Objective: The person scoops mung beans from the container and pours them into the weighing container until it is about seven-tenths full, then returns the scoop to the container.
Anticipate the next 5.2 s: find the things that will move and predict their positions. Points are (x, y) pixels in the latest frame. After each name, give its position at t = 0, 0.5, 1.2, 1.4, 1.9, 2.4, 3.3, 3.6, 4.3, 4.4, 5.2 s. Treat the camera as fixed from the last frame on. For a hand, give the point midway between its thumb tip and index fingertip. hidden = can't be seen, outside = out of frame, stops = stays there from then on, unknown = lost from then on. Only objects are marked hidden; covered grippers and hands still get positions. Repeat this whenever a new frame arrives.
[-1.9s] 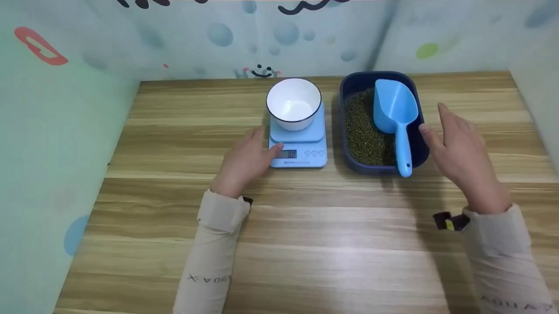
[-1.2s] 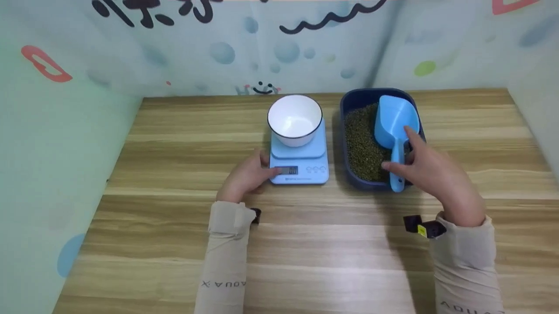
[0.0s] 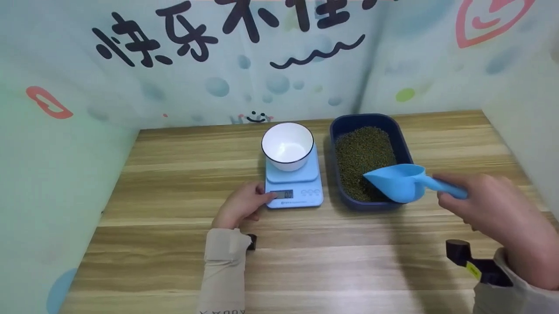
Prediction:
light blue plastic scoop: (407, 182) (400, 177) (388, 171) (385, 169) (378, 162) (368, 154) (363, 150) (363, 149) (362, 150) (362, 149) (376, 131)
right hand: (436, 177) (425, 171) (402, 167) (397, 165) (389, 160) (378, 157) (376, 167) (376, 164) (376, 164) (376, 164) (389, 152)

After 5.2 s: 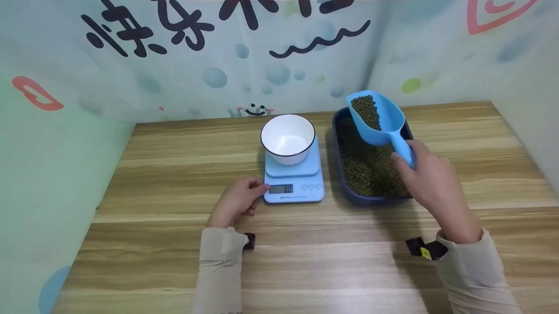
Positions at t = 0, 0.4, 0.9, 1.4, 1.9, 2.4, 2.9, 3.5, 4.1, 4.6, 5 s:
light blue plastic scoop: (381, 123) (373, 127) (364, 112) (343, 95) (337, 101) (327, 110) (322, 117) stops
right hand: (395, 144) (393, 145) (389, 131) (370, 111) (364, 115) (352, 127) (345, 128) (342, 128) stops

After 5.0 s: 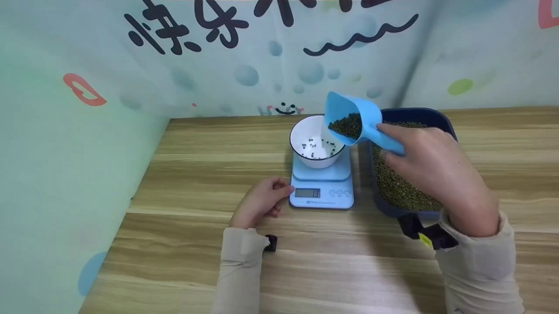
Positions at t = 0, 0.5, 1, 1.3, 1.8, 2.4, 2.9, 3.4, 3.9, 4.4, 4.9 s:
light blue plastic scoop: (360, 123) (358, 121) (358, 121) (356, 120) (356, 118) (354, 119) (353, 119) (351, 120) stops

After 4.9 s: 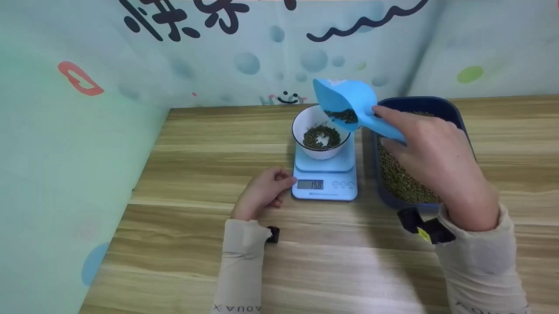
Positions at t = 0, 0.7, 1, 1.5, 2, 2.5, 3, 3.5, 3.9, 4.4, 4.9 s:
light blue plastic scoop: (354, 108) (353, 107) (353, 106) (359, 107) (386, 122) (417, 124) (456, 127) (443, 167) (432, 170) (423, 159) (418, 152)
right hand: (377, 118) (378, 118) (377, 118) (379, 116) (417, 127) (456, 125) (491, 142) (481, 166) (460, 162) (444, 150) (432, 143)

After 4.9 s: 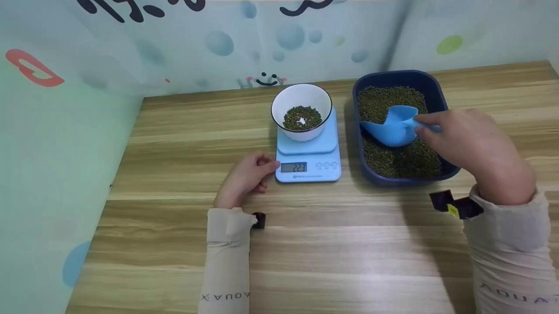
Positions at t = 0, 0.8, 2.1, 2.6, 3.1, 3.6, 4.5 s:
light blue plastic scoop: (398, 127) (390, 115) (389, 115) (390, 113) (392, 112) (393, 111) (396, 106)
right hand: (412, 117) (403, 120) (407, 139) (409, 141) (410, 141) stops

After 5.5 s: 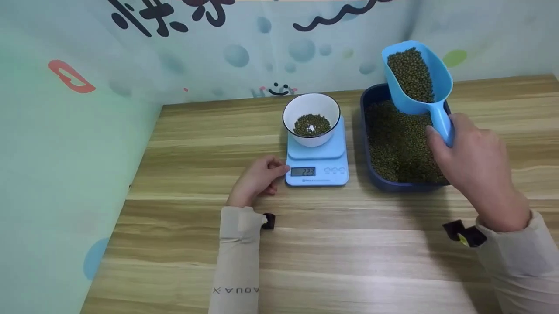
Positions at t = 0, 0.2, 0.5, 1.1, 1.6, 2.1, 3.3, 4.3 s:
light blue plastic scoop: (422, 86) (420, 76) (402, 67) (355, 80) (347, 86) (346, 96) (349, 100) (348, 101)
right hand: (438, 126) (434, 120) (419, 112) (382, 111) (371, 115) (373, 118) stops

